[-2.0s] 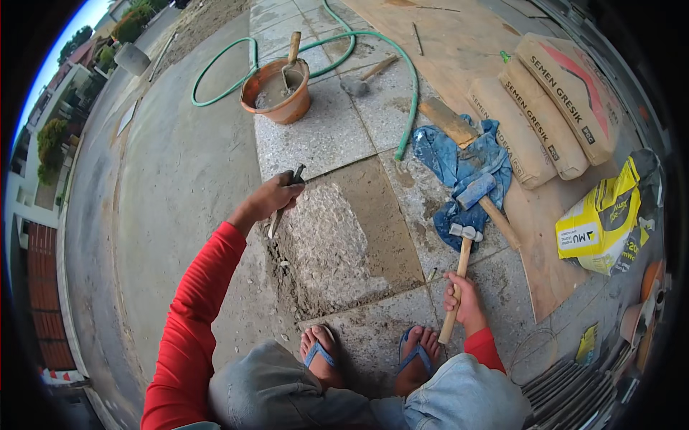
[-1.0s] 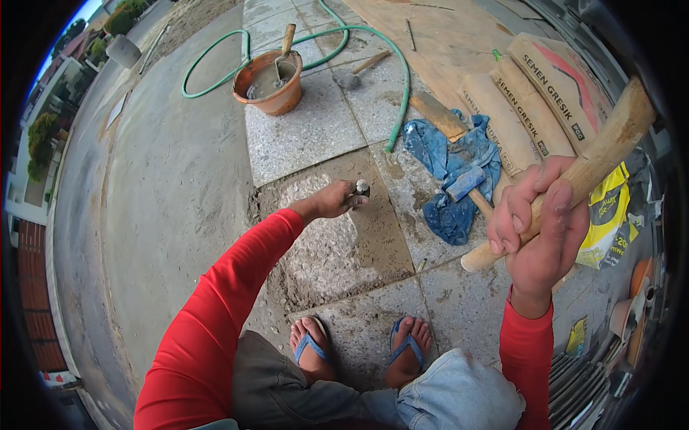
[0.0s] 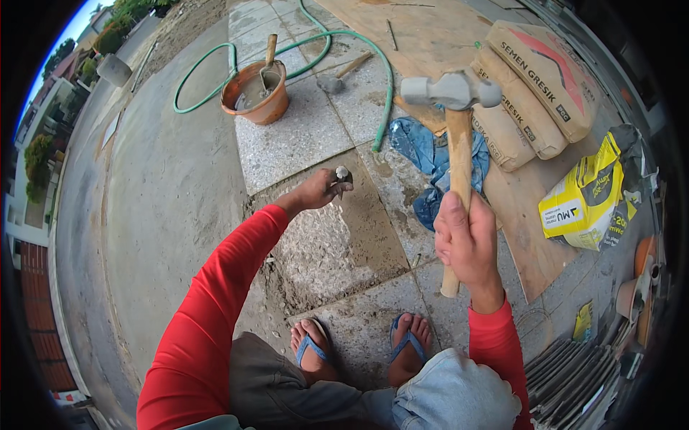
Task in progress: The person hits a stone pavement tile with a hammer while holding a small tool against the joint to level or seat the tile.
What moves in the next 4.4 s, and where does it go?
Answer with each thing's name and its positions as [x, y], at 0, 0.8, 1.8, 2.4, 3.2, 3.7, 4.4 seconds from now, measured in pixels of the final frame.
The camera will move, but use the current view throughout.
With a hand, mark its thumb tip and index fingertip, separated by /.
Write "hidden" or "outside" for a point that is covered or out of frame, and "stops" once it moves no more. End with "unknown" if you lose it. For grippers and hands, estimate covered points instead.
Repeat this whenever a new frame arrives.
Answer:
ball-peen hammer with wooden handle: [460, 167] [497, 175] [560, 129] [512, 154] [389, 178] [379, 184] [458, 90]
steel chisel: [340, 181] [338, 185] [332, 177] [335, 175] [325, 170] [326, 167] [323, 163]
left hand: [349, 188]/[346, 186] [347, 190]/[343, 192] [338, 180]/[339, 178] [341, 178]/[339, 177] [333, 172]/[335, 170] [334, 171]/[334, 168] [331, 165]/[333, 161]
right hand: [452, 198]/[447, 224] [441, 188]/[428, 191] [513, 142]/[483, 157] [464, 158]/[446, 175] [382, 196]/[391, 213] [376, 194]/[388, 217] [438, 131]/[431, 161]

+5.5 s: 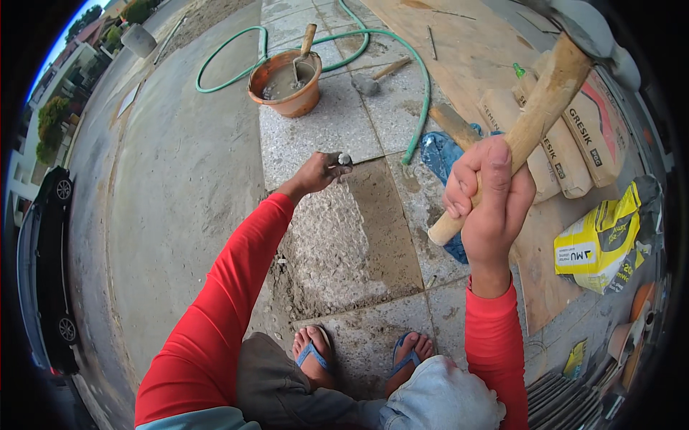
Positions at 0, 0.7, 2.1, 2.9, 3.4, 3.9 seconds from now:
ball-peen hammer with wooden handle: [532, 124] [393, 184] [517, 143] [399, 204] [402, 203] [434, 197]
steel chisel: [341, 167] [339, 169] [362, 170] stops
left hand: [346, 168]/[349, 163] [347, 173]/[347, 168] [369, 174]/[369, 171] [362, 170]/[362, 166] [371, 180]/[369, 175] [368, 177]/[365, 171]
right hand: [475, 157]/[464, 186] [387, 192]/[393, 208] [474, 176]/[459, 198] [394, 217]/[408, 228] [401, 210]/[410, 220] [423, 207]/[424, 214]

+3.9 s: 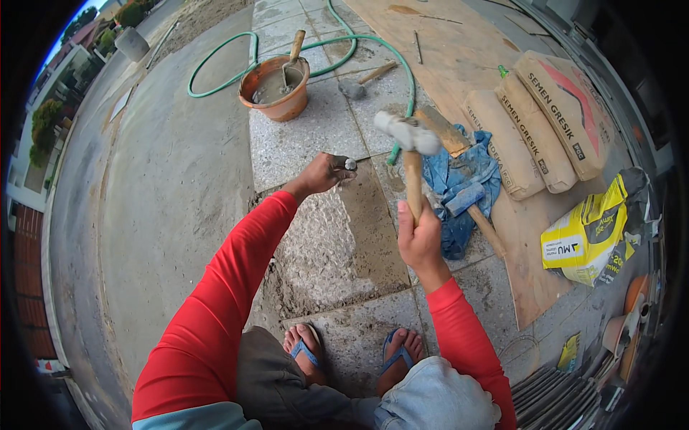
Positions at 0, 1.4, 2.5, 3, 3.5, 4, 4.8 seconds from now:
ball-peen hammer with wooden handle: [415, 191] [528, 151] [550, 158] [537, 165] [495, 160] [456, 171] [453, 194]
steel chisel: [346, 171] [343, 174] [355, 187] [352, 184] [350, 174] [352, 170] [352, 179]
left hand: [354, 177]/[351, 171] [350, 175]/[351, 171] [363, 193]/[362, 188] [361, 188]/[359, 183] [356, 179]/[355, 175] [359, 173]/[359, 168] [359, 183]/[362, 178]
right hand: [404, 201]/[406, 209] [475, 187]/[461, 215] [501, 187]/[483, 215] [517, 205]/[486, 224] [482, 193]/[469, 222] [454, 199]/[446, 228] [430, 209]/[418, 222]

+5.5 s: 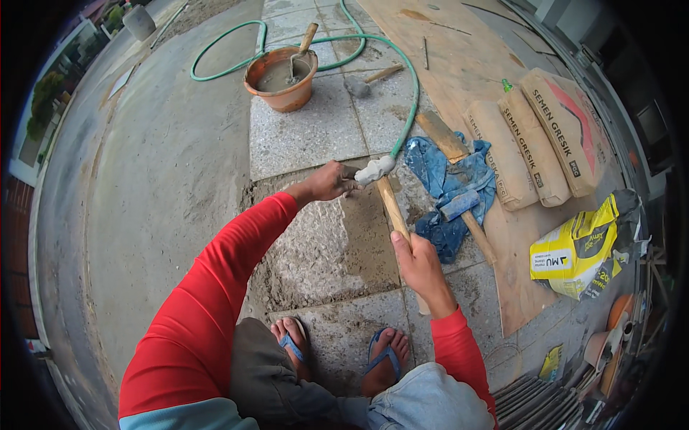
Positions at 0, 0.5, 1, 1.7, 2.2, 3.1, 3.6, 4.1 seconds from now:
ball-peen hammer with wooden handle: [393, 211] [388, 216] [393, 228] [443, 209] [411, 220] [465, 227] [505, 235] [530, 201]
left hand: [360, 187]/[361, 180] [357, 192]/[352, 186] [362, 202]/[362, 194] [365, 199]/[357, 192] [358, 196]/[353, 189] [363, 201]/[362, 193] [362, 196]/[362, 191] [366, 191]/[366, 184]
right hand: [393, 232]/[403, 247] [381, 235]/[392, 247] [386, 243]/[398, 260] [438, 236]/[433, 260] [407, 240]/[404, 259] [432, 237]/[421, 252] [465, 242]/[446, 245] [478, 224]/[459, 230]

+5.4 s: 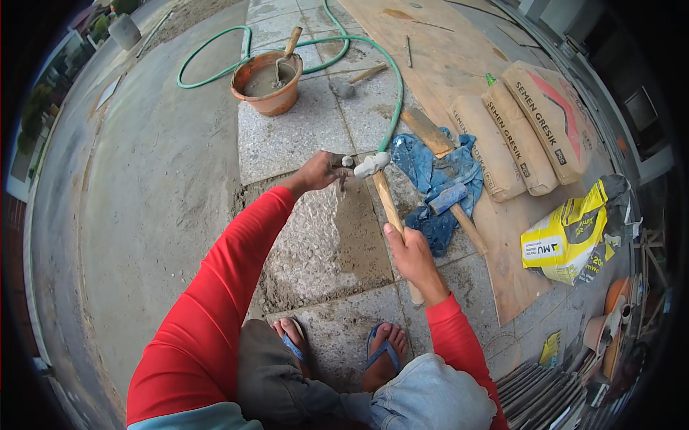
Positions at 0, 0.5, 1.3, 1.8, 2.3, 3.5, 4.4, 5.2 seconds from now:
ball-peen hammer with wooden handle: [389, 207] [381, 205] [509, 136] [453, 141] [409, 163] [483, 117] [390, 182] [537, 151]
steel chisel: [344, 170] [349, 176] [340, 162] [338, 160] [329, 158] [323, 157] [325, 158] [342, 159]
left hand: [352, 175]/[350, 167] [355, 183]/[352, 175] [347, 167]/[344, 163] [342, 166]/[342, 162] [333, 162]/[334, 157] [327, 158]/[326, 157] [333, 161]/[331, 157] [348, 162]/[349, 159]
right hand: [381, 223]/[389, 236] [374, 219]/[385, 231] [491, 166]/[471, 193] [448, 180]/[434, 207] [410, 193]/[403, 217] [451, 154]/[434, 180] [389, 198]/[388, 222] [485, 164]/[459, 188]

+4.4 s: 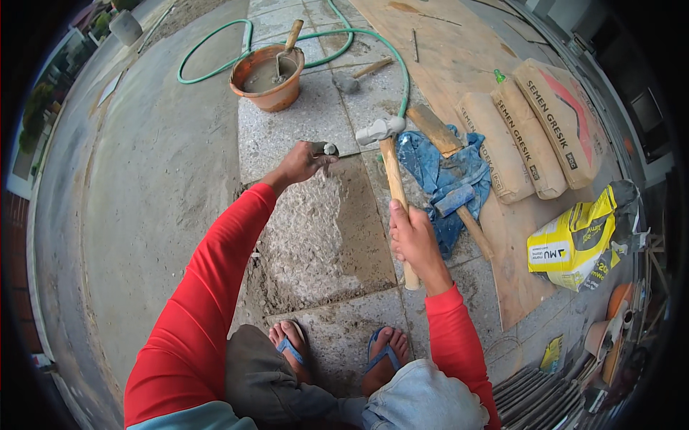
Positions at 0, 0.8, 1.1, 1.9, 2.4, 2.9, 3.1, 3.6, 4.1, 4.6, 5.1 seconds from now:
ball-peen hammer with wooden handle: [395, 185] [555, 163] [395, 185] [540, 178] [540, 155] [503, 143] [416, 177] [484, 180] [529, 203] [553, 183] [570, 177]
steel chisel: [327, 157] [345, 158] [342, 156] [347, 158] [354, 160] [350, 155] [349, 157] [356, 158] stops
left hand: [336, 159]/[333, 155] [352, 161]/[353, 158] [347, 161]/[348, 156] [354, 161]/[351, 158] [360, 162]/[358, 159] [356, 157]/[358, 155] [356, 159]/[353, 158] [357, 160]/[356, 159] [361, 159]/[363, 156] [362, 162]/[365, 159] [365, 165]/[363, 161]
right hand: [393, 202]/[393, 227] [499, 175]/[470, 199] [393, 205]/[404, 228] [500, 192]/[469, 205] [508, 180]/[479, 202] [469, 179]/[452, 212] [399, 193]/[406, 214] [440, 188]/[429, 206] [491, 204]/[461, 212] [519, 199]/[477, 209] [531, 194]/[490, 215]

